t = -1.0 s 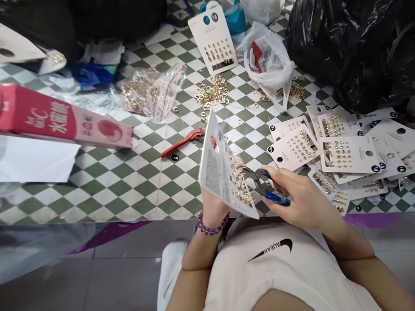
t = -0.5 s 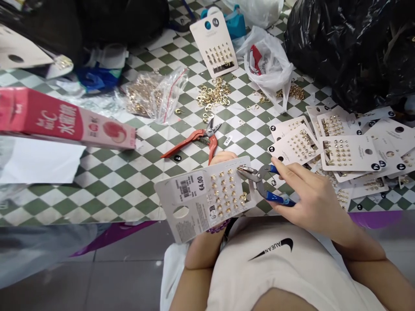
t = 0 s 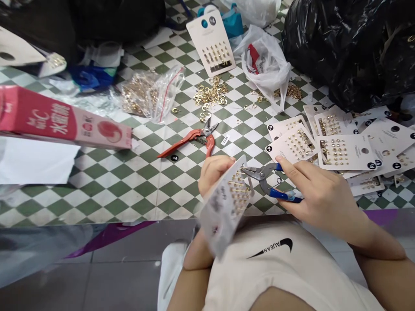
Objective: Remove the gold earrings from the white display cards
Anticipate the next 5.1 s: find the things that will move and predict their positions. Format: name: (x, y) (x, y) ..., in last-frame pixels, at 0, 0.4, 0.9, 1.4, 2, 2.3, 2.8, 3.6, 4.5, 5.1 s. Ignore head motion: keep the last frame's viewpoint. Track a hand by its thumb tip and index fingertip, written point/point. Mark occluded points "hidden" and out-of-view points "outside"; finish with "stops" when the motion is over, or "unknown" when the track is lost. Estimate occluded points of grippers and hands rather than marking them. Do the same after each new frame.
white earring display card: (225, 206) (256, 192) (255, 165) (265, 136) (270, 138) (270, 140) (273, 141) (277, 134) stops
blue-handled pliers: (268, 179) (287, 175) (297, 165) (303, 136) (315, 141) (316, 142) (320, 146) (318, 137) (323, 139) (319, 143)
left hand: (232, 177)/(236, 170) (240, 165)/(246, 166) (230, 150)/(230, 154) (225, 128)/(224, 133) (198, 116)/(203, 115) (188, 113)/(198, 113) (199, 117)/(202, 116) (213, 107)/(223, 102) (235, 128)/(231, 127) (238, 133)/(244, 130)
right hand: (278, 188)/(278, 159) (289, 188)/(287, 158) (257, 181)/(270, 169) (279, 142)/(275, 143) (285, 148)/(281, 138) (286, 150)/(282, 147) (288, 153)/(286, 135) (291, 143)/(295, 119) (287, 150)/(288, 126) (281, 154)/(284, 138)

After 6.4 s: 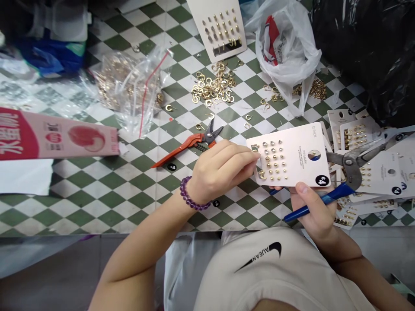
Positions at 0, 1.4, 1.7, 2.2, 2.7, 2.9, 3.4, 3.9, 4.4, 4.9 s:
white earring display card: (289, 156) (282, 161) (284, 161) (283, 164) (290, 167) (219, 146) (55, 65) (114, 78) (135, 92) (189, 110)
blue-handled pliers: (344, 177) (331, 181) (335, 183) (334, 189) (369, 198) (369, 176) (347, 109) (342, 107) (341, 108) (278, 170)
left hand: (254, 159)/(260, 159) (251, 153)/(258, 154) (249, 152)/(258, 152) (261, 160)/(250, 156) (263, 166)/(252, 164) (234, 143)/(254, 157) (190, 115)/(210, 124) (199, 119)/(197, 127) (214, 120)/(212, 128) (235, 137)/(233, 137)
right hand: (297, 184)/(301, 159) (285, 188)/(288, 172) (288, 188)/(290, 174) (287, 192)/(292, 170) (321, 225)/(300, 179) (366, 246)/(287, 160) (339, 116)/(351, 95) (328, 121)/(350, 96) (326, 123)/(349, 94) (265, 184)/(269, 148)

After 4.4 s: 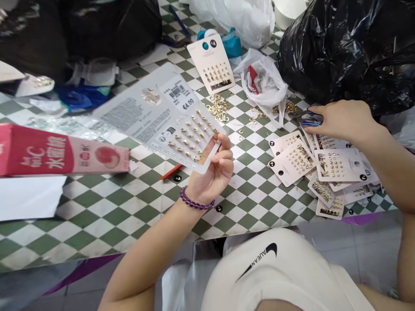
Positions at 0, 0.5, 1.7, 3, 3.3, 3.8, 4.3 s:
white earring display card: (162, 117) (197, 127) (215, 134) hidden (249, 144) (226, 162) (225, 166)
blue-handled pliers: (311, 119) (269, 167) (259, 169) (258, 175) (262, 176) (266, 168) (266, 170)
left hand: (216, 133)/(216, 138) (232, 146)/(232, 144) (241, 150)/(234, 153) unknown
right hand: (302, 131)/(314, 109) (260, 181)/(260, 151) (251, 181)/(251, 153) (254, 177)/(254, 153) (254, 178)/(253, 156) (262, 179)/(263, 152) (265, 180)/(266, 153)

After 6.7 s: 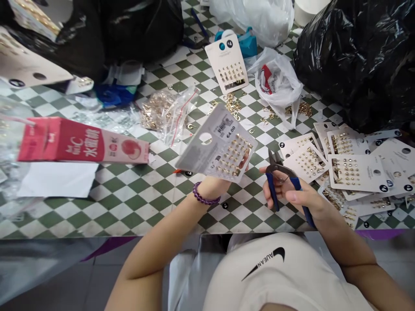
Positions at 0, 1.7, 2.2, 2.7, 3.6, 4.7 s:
white earring display card: (219, 145) (223, 155) (242, 161) (260, 167) (274, 168) (289, 165)
blue-handled pliers: (283, 179) (269, 173) (269, 174) (298, 165) (311, 159) (326, 155)
left hand: (247, 156)/(245, 158) (234, 160)/(246, 154) unknown
right hand: (284, 195)/(258, 173) (270, 183)/(268, 156) (267, 185)/(266, 157) (286, 179)/(277, 155) (286, 166)/(283, 157) (303, 164)/(297, 149)

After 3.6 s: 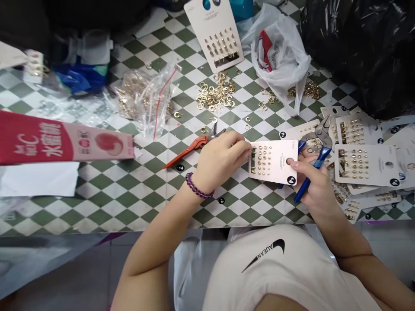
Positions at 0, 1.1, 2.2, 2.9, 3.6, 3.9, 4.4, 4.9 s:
white earring display card: (273, 162) (291, 158) (288, 165) (284, 164) (284, 164) (284, 163) (279, 162) (279, 160)
blue-handled pliers: (316, 151) (334, 146) (335, 153) (332, 153) (328, 151) (329, 151) (320, 153) (320, 152)
left hand: (248, 150)/(248, 148) (241, 136)/(241, 135) (240, 119)/(243, 120) (260, 152)/(262, 153) (261, 155)/(264, 157) (260, 154)/(265, 156) (244, 125)/(243, 125) (258, 152)/(256, 152)
right hand: (287, 159)/(284, 149) (307, 157)/(300, 139) (307, 164)/(299, 143) (305, 163)/(295, 145) (303, 162)/(312, 169) (301, 162)/(297, 148) (293, 161)/(293, 155) (295, 158)/(293, 152)

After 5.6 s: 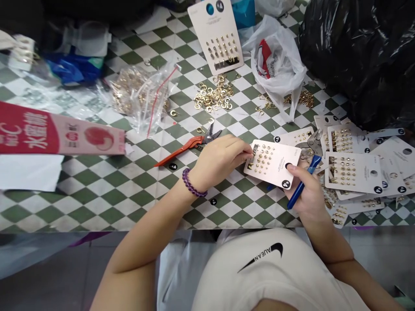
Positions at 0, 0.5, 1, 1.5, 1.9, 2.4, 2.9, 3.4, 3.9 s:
white earring display card: (272, 163) (271, 163) (270, 166) (269, 164) (272, 165) (255, 142) (233, 122) (230, 124) hidden
blue-handled pliers: (311, 156) (310, 157) (307, 158) (308, 158) (314, 167) (311, 163) (321, 117) (317, 115) (322, 116)
left hand: (251, 153)/(249, 155) (251, 157)/(246, 158) (253, 162)/(250, 162) (252, 157)/(249, 156) (251, 154)/(249, 152) (256, 152)/(258, 157) (244, 140)/(243, 130) (244, 145)/(239, 128) unknown
right hand: (287, 164)/(284, 155) (285, 165)/(286, 162) (282, 166)/(281, 154) (283, 166)/(281, 152) (284, 172)/(281, 157) (291, 191)/(282, 141) (311, 131)/(333, 112) (311, 128)/(329, 104) (315, 127)/(334, 109)

